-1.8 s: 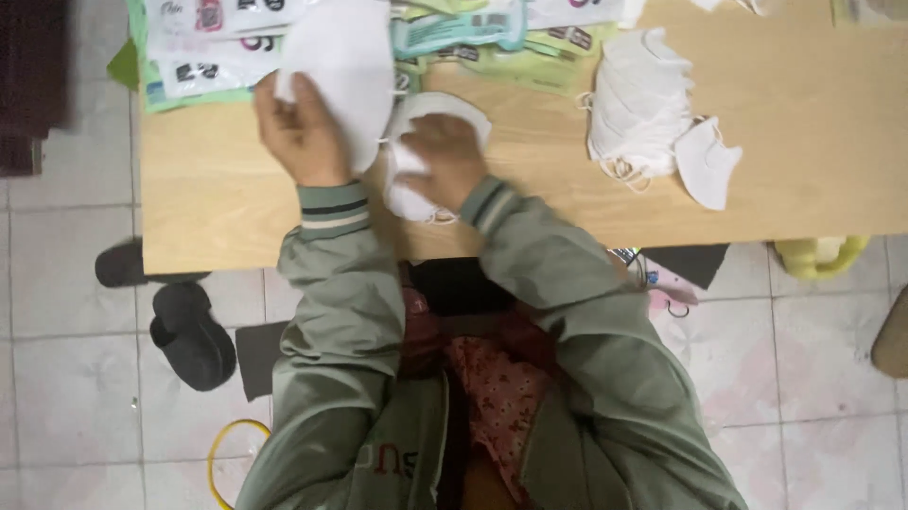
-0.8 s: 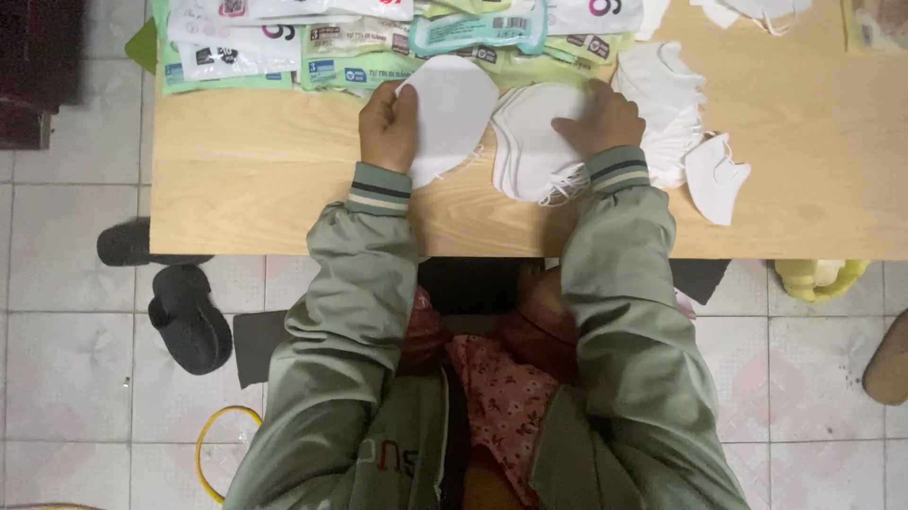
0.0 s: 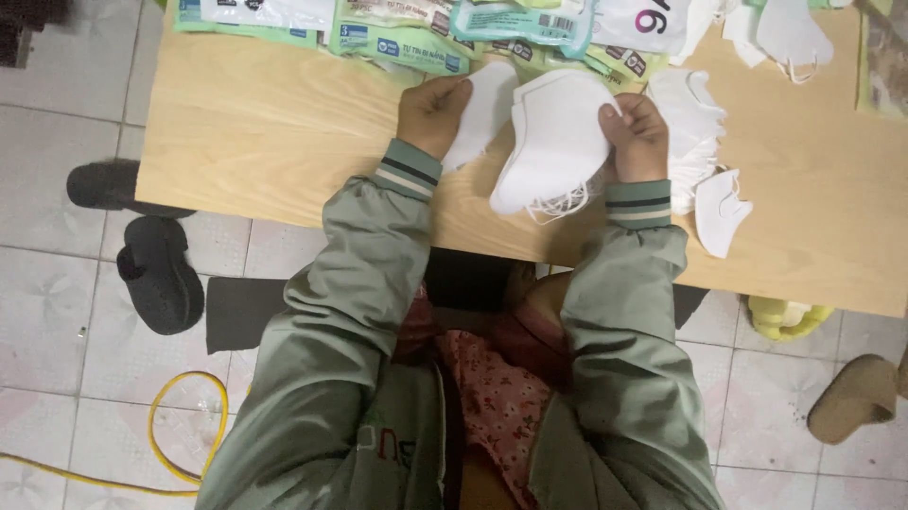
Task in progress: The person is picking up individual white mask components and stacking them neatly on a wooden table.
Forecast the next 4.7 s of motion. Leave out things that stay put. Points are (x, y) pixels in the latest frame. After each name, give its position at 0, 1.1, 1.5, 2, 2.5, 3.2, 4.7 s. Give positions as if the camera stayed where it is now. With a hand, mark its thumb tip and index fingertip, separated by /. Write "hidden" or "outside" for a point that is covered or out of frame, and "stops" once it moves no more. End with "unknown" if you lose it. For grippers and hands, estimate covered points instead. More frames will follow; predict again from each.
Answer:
bunch of white masks: (480, 111) (475, 109) (497, 135) (494, 121) (502, 138) (498, 120) (498, 116)
white folded mask: (556, 139) (530, 127) (518, 126) (581, 113) (513, 134) hidden hidden
left hand: (467, 85)/(472, 79) (455, 75)/(465, 74) (476, 83)/(485, 90) (475, 88)/(480, 83) (491, 100)/(493, 87) (473, 102)/(488, 76) (473, 99)/(485, 82)
right hand: (605, 107)/(615, 102) (575, 117)/(583, 105) (563, 114)/(572, 110) (622, 102)/(626, 94) (557, 114)/(565, 114) (585, 113)/(602, 101) (574, 112)/(602, 92)

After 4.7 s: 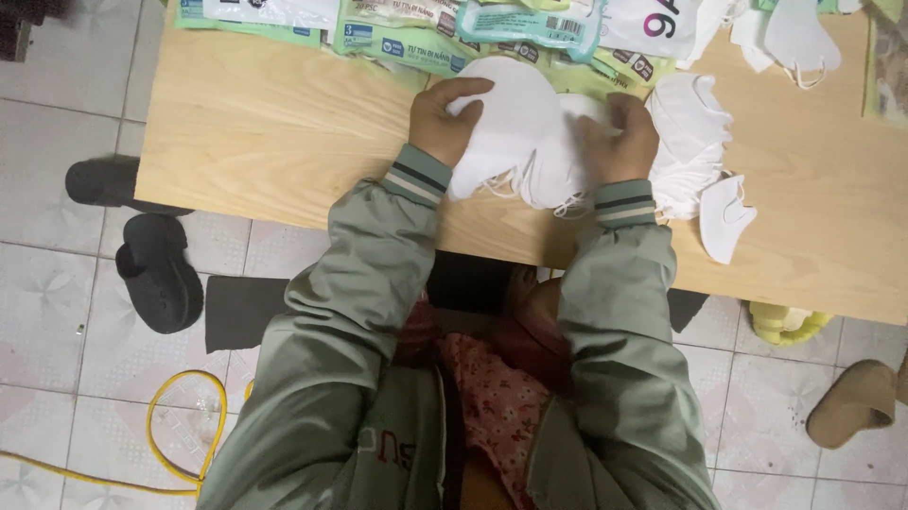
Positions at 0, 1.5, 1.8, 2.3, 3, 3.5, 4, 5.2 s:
bunch of white masks: (502, 120) (487, 116) (488, 117) (484, 114) (502, 136) (499, 136) (496, 140) (504, 150)
white mask with ear loop: hidden hidden hidden (567, 124) (503, 139) (499, 141) (495, 144) hidden
left hand: (477, 102)/(490, 85) (466, 97)/(479, 81) (468, 95)/(479, 81) (472, 87)/(480, 82) (479, 106)/(489, 80) (481, 113)/(490, 97) (480, 114)/(487, 101) (505, 119)/(500, 105)
right hand: (579, 117)/(607, 97) (576, 139)/(615, 98) (600, 136)/(612, 115) (617, 106)/(620, 106) (578, 134)/(609, 109) (608, 137)/(615, 111) (602, 142)/(598, 122) (565, 118)/(561, 124)

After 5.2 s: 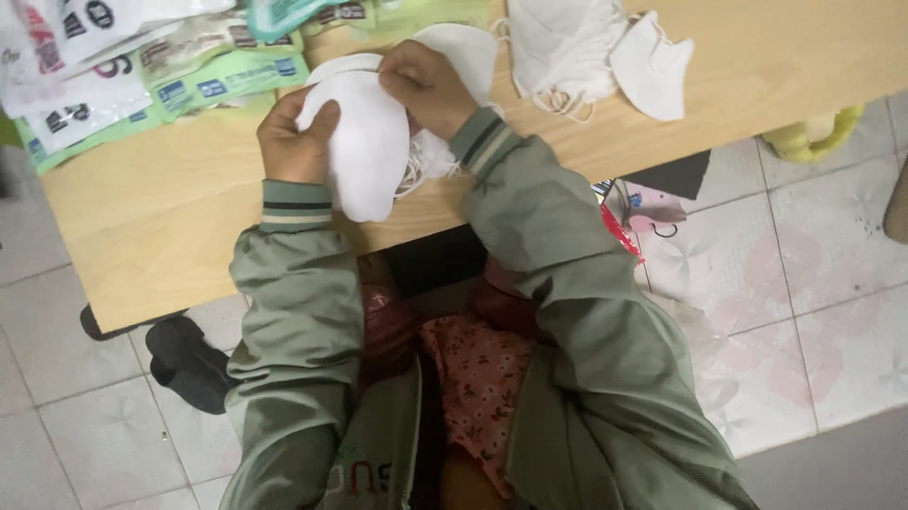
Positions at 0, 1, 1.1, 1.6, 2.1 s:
bunch of white masks: (355, 130) (341, 124) (340, 124) (341, 124) (331, 131)
white folded mask: hidden hidden hidden (437, 96) (410, 93)
left hand: (333, 100)/(323, 88) (301, 101)/(305, 86) (300, 101)/(304, 86) (300, 100)/(303, 85) (302, 89)/(305, 81)
right hand: (384, 68)/(388, 75) (474, 39)/(473, 41) (478, 29)/(476, 32) (479, 65)/(472, 57) (430, 38)/(434, 30)

